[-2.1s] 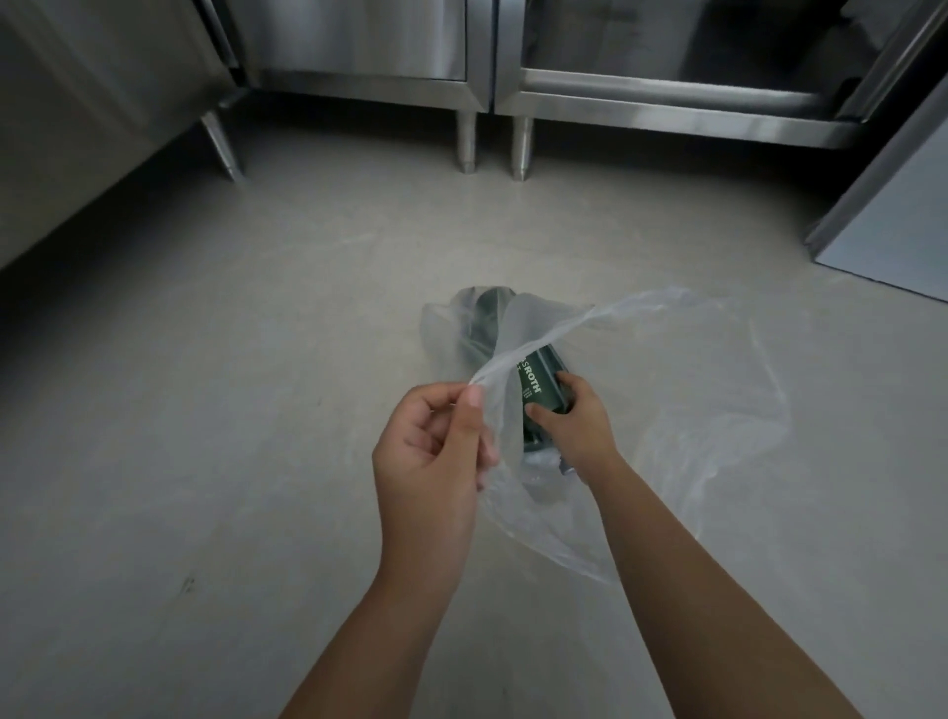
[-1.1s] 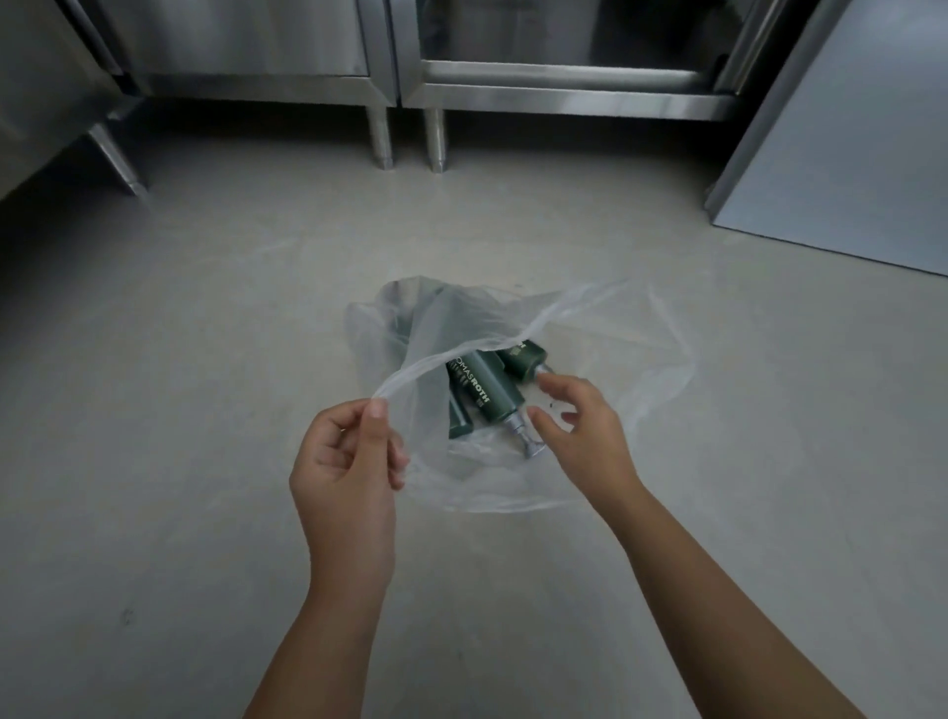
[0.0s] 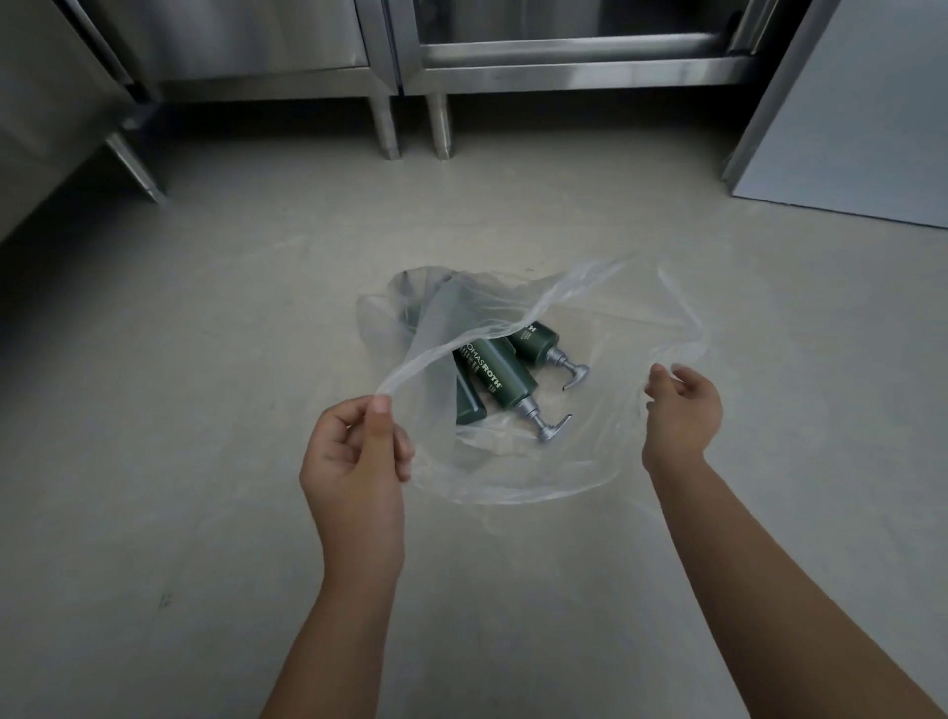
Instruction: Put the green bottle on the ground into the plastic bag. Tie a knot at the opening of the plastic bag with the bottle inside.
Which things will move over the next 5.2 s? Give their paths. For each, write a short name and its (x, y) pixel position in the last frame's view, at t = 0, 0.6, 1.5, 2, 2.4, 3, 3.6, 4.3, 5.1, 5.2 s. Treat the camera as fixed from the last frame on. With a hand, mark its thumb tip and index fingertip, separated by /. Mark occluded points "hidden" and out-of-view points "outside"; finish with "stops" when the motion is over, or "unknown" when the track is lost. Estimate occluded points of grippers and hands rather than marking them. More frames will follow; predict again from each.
clear plastic bag: (518, 378) (501, 333) (486, 325) (489, 418) (498, 458) (483, 460) (497, 472) stops
green pump bottle: (501, 371) (479, 331) hidden hidden hidden hidden hidden hidden hidden hidden
left hand: (377, 395)/(387, 408) (335, 221)/(339, 233) (394, 75)/(400, 125) (501, 268)/(495, 290) (510, 328)/(513, 326) (525, 353)/(510, 356) (550, 379)/(528, 377) (559, 415)/(555, 417) (556, 397)/(530, 416) (553, 398)/(529, 420)
right hand: (657, 367)/(670, 367) (689, 321)/(681, 323) (535, 153)/(535, 193) (524, 250)/(523, 269) (517, 320)/(521, 321) (507, 361)/(516, 353) (532, 383)/(543, 381) (583, 381)/(593, 385) (566, 403)/(583, 399) (567, 406)/(584, 401)

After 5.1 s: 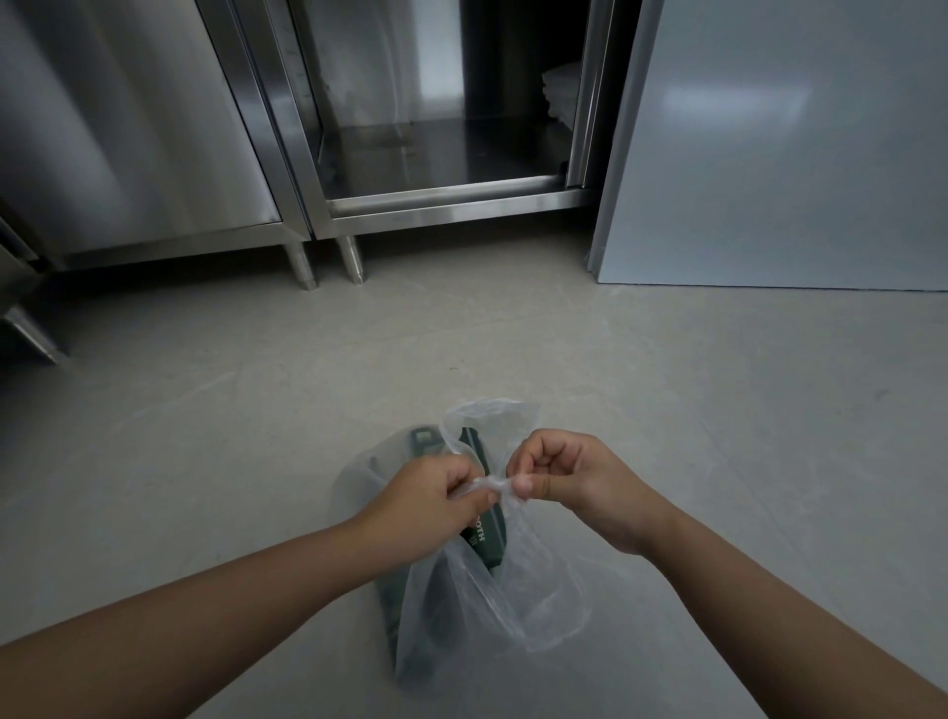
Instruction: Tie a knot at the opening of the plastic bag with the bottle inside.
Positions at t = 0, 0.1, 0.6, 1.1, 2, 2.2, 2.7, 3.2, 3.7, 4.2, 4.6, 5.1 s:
clear plastic bag: (459, 556) (460, 556) (468, 551) (468, 561) (469, 549) (467, 545) (455, 544) (470, 520) (476, 525) (475, 535) (479, 541) (491, 555)
left hand: (498, 484)/(481, 506) (496, 485)/(481, 509) (498, 503)/(504, 494) (500, 498)/(499, 499) (454, 480)/(448, 481) (438, 482)/(430, 485) (396, 476)/(391, 483) (340, 455)/(337, 460) (323, 456)/(320, 460) (394, 459)/(392, 461) (449, 462)/(448, 466) (481, 469)/(487, 478)
right hand: (507, 488)/(518, 483) (508, 491)/(519, 484) (519, 487)/(529, 480) (512, 499)/(522, 491) (537, 485)/(549, 487) (551, 488)/(562, 493) (591, 486)/(598, 490) (637, 473)/(643, 478) (643, 473)/(646, 477) (610, 442)/(618, 451) (568, 436)/(581, 442) (510, 456)/(520, 463)

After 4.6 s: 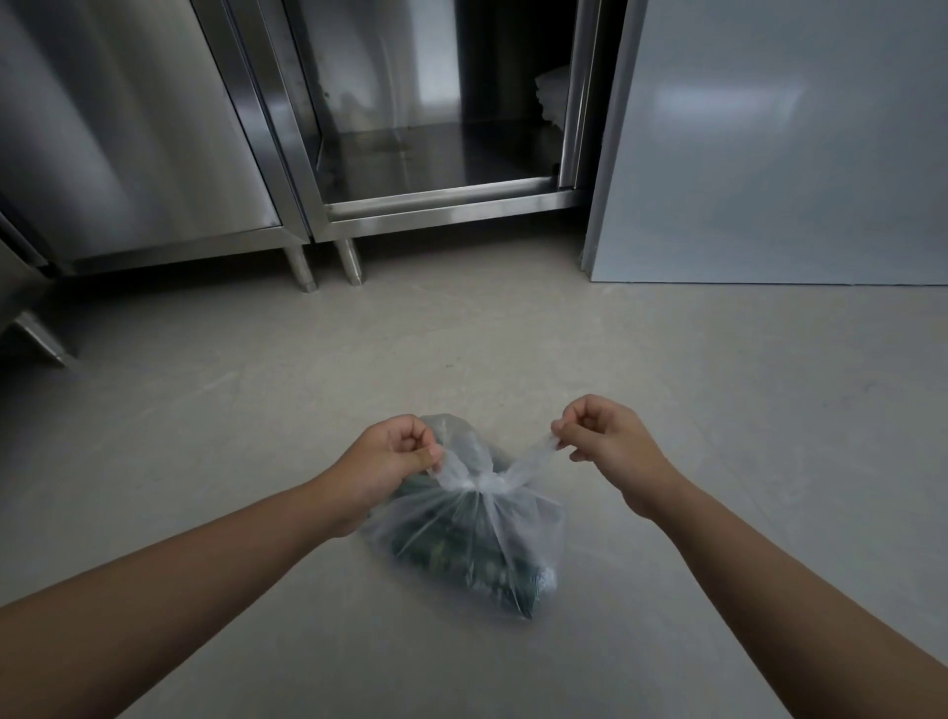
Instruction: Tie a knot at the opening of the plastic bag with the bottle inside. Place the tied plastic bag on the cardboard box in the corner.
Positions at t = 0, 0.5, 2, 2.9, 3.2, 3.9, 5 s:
clear plastic bag: (467, 522) (476, 534) (473, 537) (463, 493) (415, 433) hidden hidden
left hand: (438, 449)/(436, 452) (468, 454)/(473, 462) (474, 442)/(493, 460) (417, 403)/(431, 408) (317, 354)/(336, 358) unknown
right hand: (551, 423)/(562, 429) (495, 442)/(504, 448) (481, 476)/(489, 471) (471, 416)/(470, 418) (441, 389)/(432, 387) unknown

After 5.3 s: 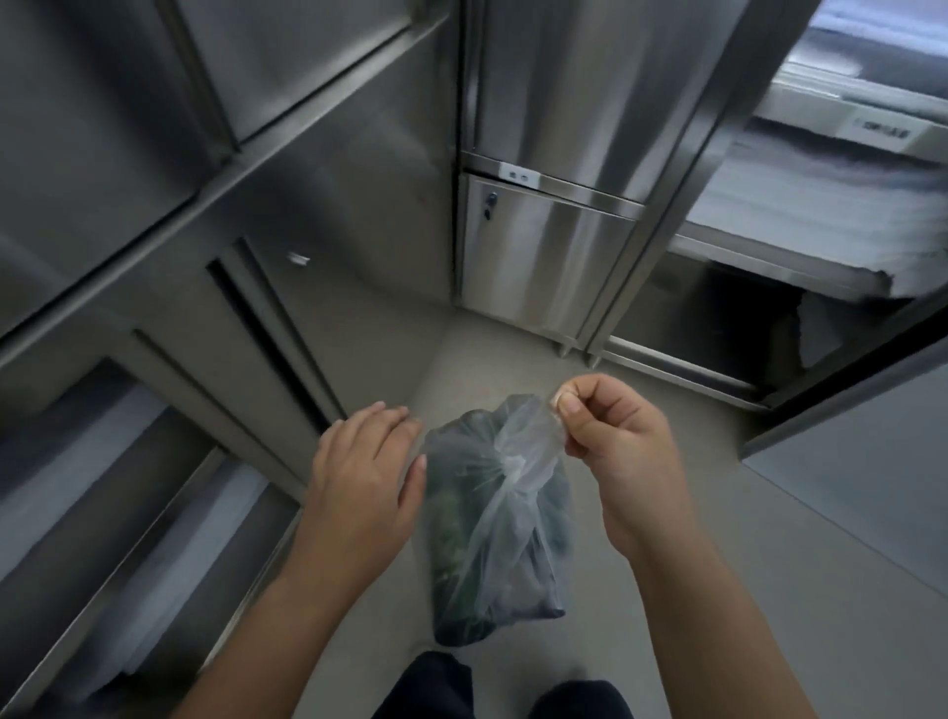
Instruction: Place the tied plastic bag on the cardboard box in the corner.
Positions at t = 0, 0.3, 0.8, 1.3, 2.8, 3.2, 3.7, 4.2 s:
clear plastic bag: (498, 522) (485, 550) outside outside hidden hidden outside outside
left hand: (415, 453)/(411, 427) (374, 507)/(349, 475) outside outside unknown
right hand: (553, 398)/(554, 413) (475, 404)/(484, 426) (437, 597)/(475, 636) outside unknown

